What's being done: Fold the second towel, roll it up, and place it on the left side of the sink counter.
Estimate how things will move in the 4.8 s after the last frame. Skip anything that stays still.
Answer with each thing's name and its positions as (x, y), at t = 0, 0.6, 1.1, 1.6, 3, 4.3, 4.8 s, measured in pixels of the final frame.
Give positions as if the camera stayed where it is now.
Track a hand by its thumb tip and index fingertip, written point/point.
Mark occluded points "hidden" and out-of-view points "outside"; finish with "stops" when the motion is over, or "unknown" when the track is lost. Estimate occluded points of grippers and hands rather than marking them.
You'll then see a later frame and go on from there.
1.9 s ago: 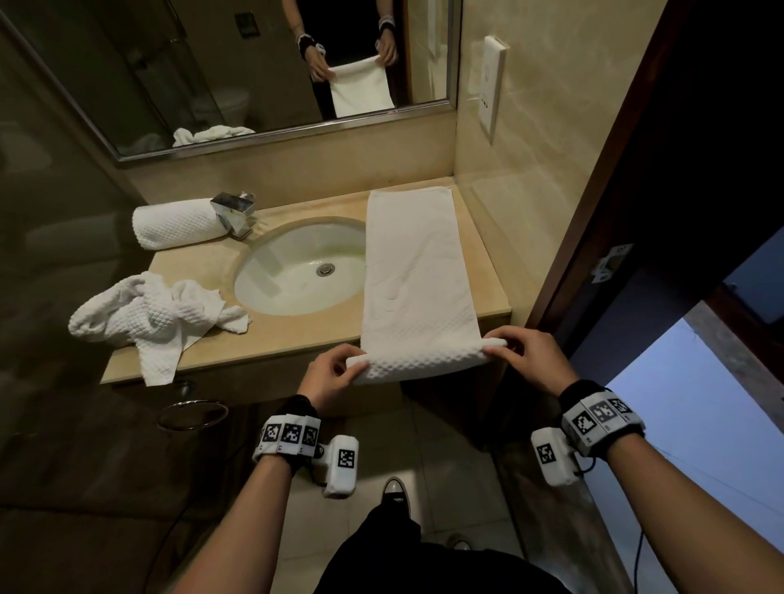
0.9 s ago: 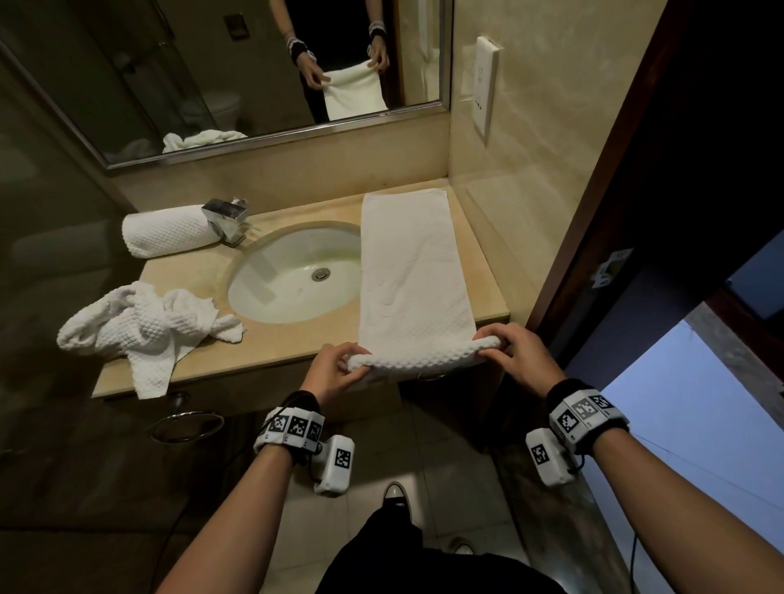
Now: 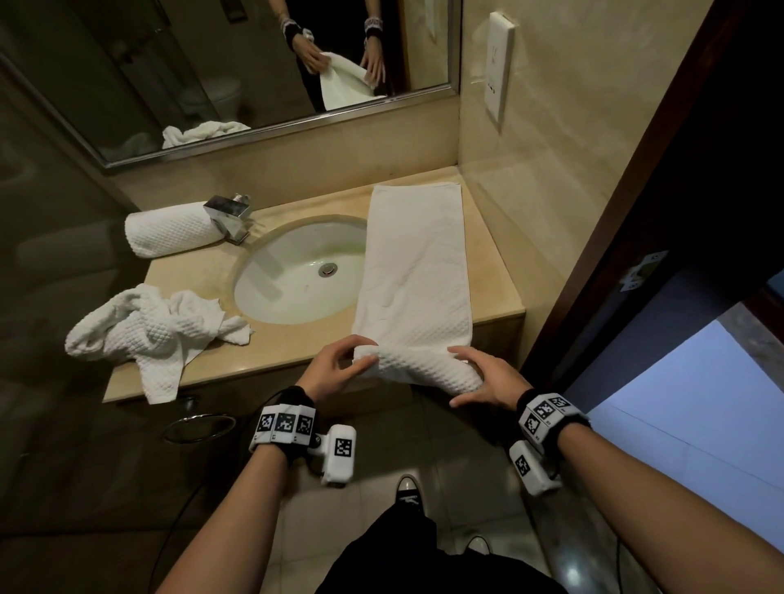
white textured towel: (416, 294) (411, 286) (411, 281) (411, 277) (411, 268) (405, 262) (405, 264)
left hand: (375, 359)/(377, 352) (352, 361)/(354, 355) (358, 329)/(364, 329) (370, 328)/(366, 318) (365, 318)/(364, 319) (372, 339)/(370, 314) (365, 332)/(367, 314)
right hand: (451, 407)/(450, 353) (467, 349)/(465, 340) (473, 357)/(469, 332) (480, 333)/(481, 320) (469, 304)/(469, 301) (453, 300)/(458, 295) (444, 326)/(456, 304)

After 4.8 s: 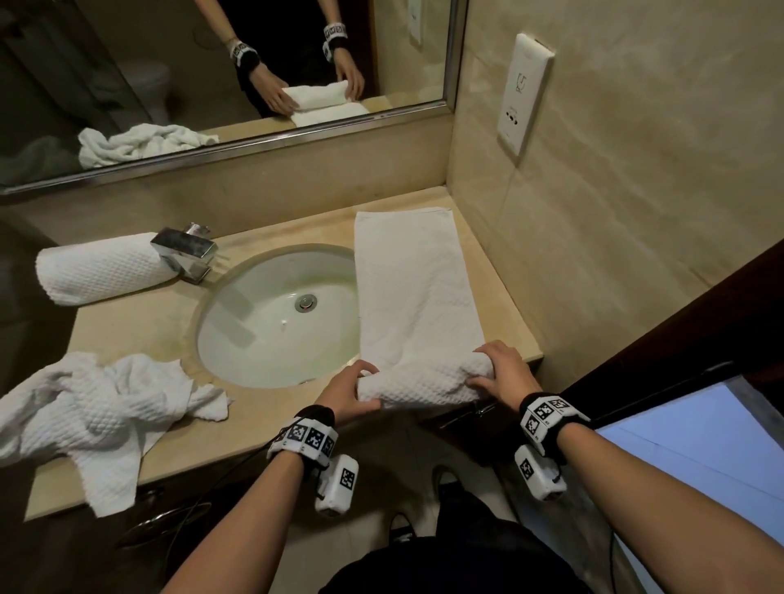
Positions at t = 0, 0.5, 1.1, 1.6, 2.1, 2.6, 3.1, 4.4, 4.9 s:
white textured towel: (416, 315) (422, 308) (419, 307) (420, 307) (421, 307) (419, 307) (423, 303) (433, 307) (435, 304)
left hand: (382, 404)/(378, 377) (376, 361)/(356, 368) (378, 362)/(357, 362) (393, 394)/(388, 353) (401, 385)/(383, 355) (389, 351)/(379, 345) (384, 350)/(367, 338) (395, 369)/(387, 328) (390, 346)/(373, 312)
right hand: (465, 384)/(474, 355) (473, 336)/(478, 328) (476, 374)/(468, 341) (468, 389)/(464, 345) (465, 381)/(461, 334) (475, 381)/(461, 337) (467, 335)/(482, 318) (488, 382)/(479, 330) (487, 351)/(491, 315)

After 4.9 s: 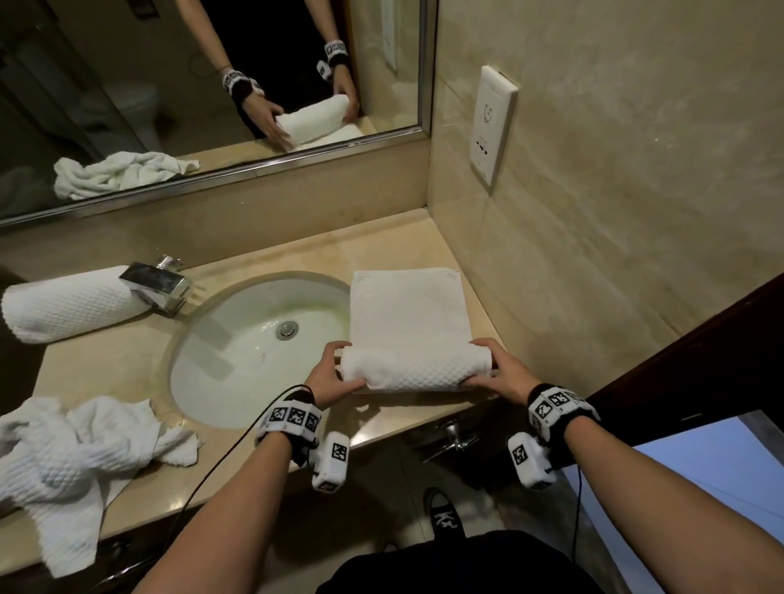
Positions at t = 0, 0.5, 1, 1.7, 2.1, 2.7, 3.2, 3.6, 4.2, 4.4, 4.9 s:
white textured towel: (412, 337) (412, 361) (412, 360) (415, 373) (416, 370) (410, 364) (352, 334) (258, 341) (115, 359) (98, 342) (74, 343)
left hand: (365, 382)/(348, 346) (359, 360)/(348, 347) (374, 410)/(365, 362) (382, 400)/(359, 350) (378, 358)/(350, 367) (365, 355)/(351, 389) (298, 316)/(308, 337) (179, 324)/(202, 346) (25, 341)/(61, 373) outside/(34, 354) (3, 344)/(30, 372)
right hand: (465, 386)/(469, 347) (466, 357)/(474, 341) (467, 398)/(453, 352) (461, 354)/(477, 355) (457, 347)/(479, 357) (443, 337)/(451, 360) (393, 311)/(396, 322) (296, 286)/(301, 308) (160, 308)/(167, 341) (151, 306)/(153, 326) (114, 324)/(136, 338)

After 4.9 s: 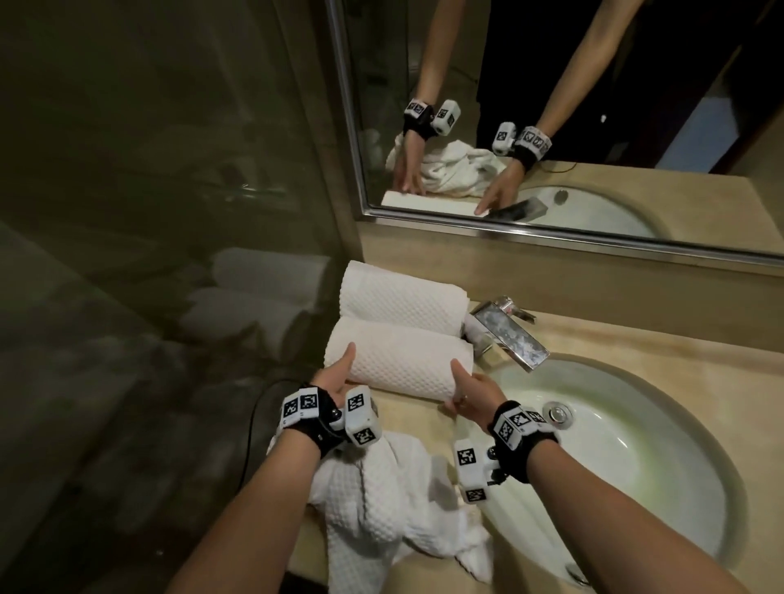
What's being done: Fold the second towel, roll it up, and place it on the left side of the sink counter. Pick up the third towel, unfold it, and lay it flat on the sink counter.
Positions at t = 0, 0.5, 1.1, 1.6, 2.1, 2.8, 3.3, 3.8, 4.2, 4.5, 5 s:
white textured towel: (399, 359) (389, 345) stops
white embossed towel: (382, 502) (382, 502) (382, 502) (382, 512) (504, 552) hidden hidden outside outside outside hidden
left hand: (358, 342)/(360, 373) (366, 330)/(373, 348) (391, 426)/(367, 408) (388, 454)/(370, 431) (522, 474)/(505, 453) unknown
right hand: (446, 362)/(454, 382) (433, 359)/(442, 358) (426, 427)/(434, 451) (425, 489)/(431, 483) outside/(491, 479) unknown

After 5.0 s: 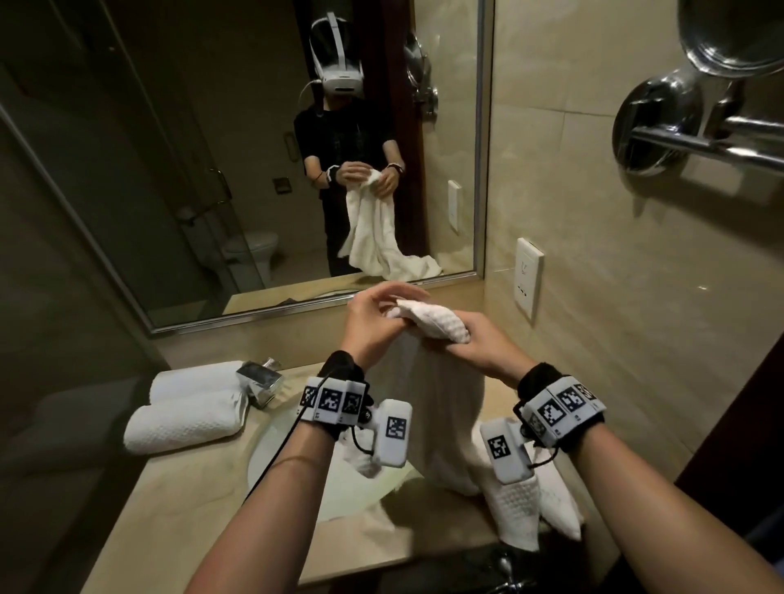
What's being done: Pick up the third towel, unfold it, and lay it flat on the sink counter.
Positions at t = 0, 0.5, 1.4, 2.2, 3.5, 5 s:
white embossed towel: (441, 404) (452, 384) outside (394, 523) (411, 438) (420, 422)
left hand: (418, 322)/(425, 299) (451, 424)/(429, 395) (353, 485)/(343, 423) (316, 392)/(308, 364) (335, 348)/(334, 348) (360, 375)/(362, 367)
right hand: (428, 347)/(424, 314) (458, 307)/(443, 274) (540, 397)/(547, 365) (495, 398)/(511, 365) (478, 337)/(485, 339) (448, 364)/(457, 353)

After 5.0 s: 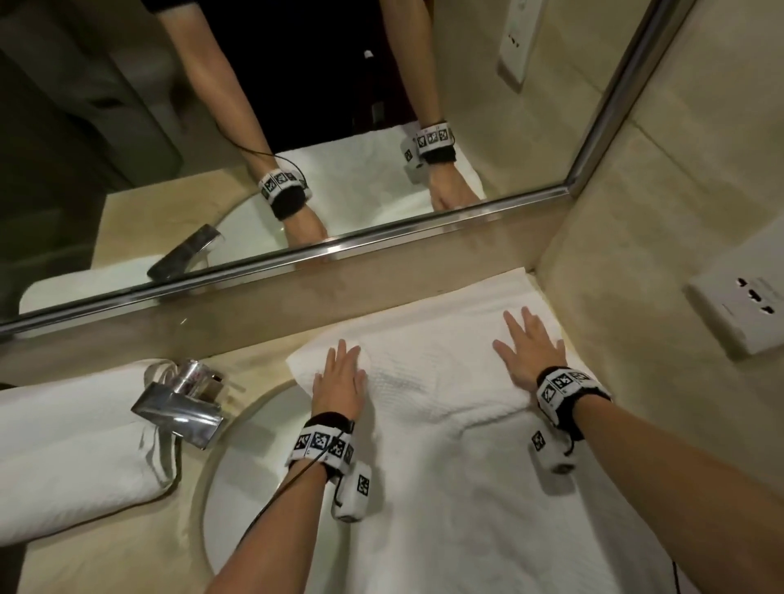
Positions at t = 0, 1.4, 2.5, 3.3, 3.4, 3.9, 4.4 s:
white embossed towel: (459, 441) (468, 452) (519, 545) (498, 524) (495, 521) (520, 567) (513, 565)
left hand: (358, 369)/(357, 348) (345, 369)/(339, 352) outside outside outside outside outside
right hand: (496, 343)/(505, 316) (534, 373)/(547, 347) outside/(672, 565) outside outside outside outside

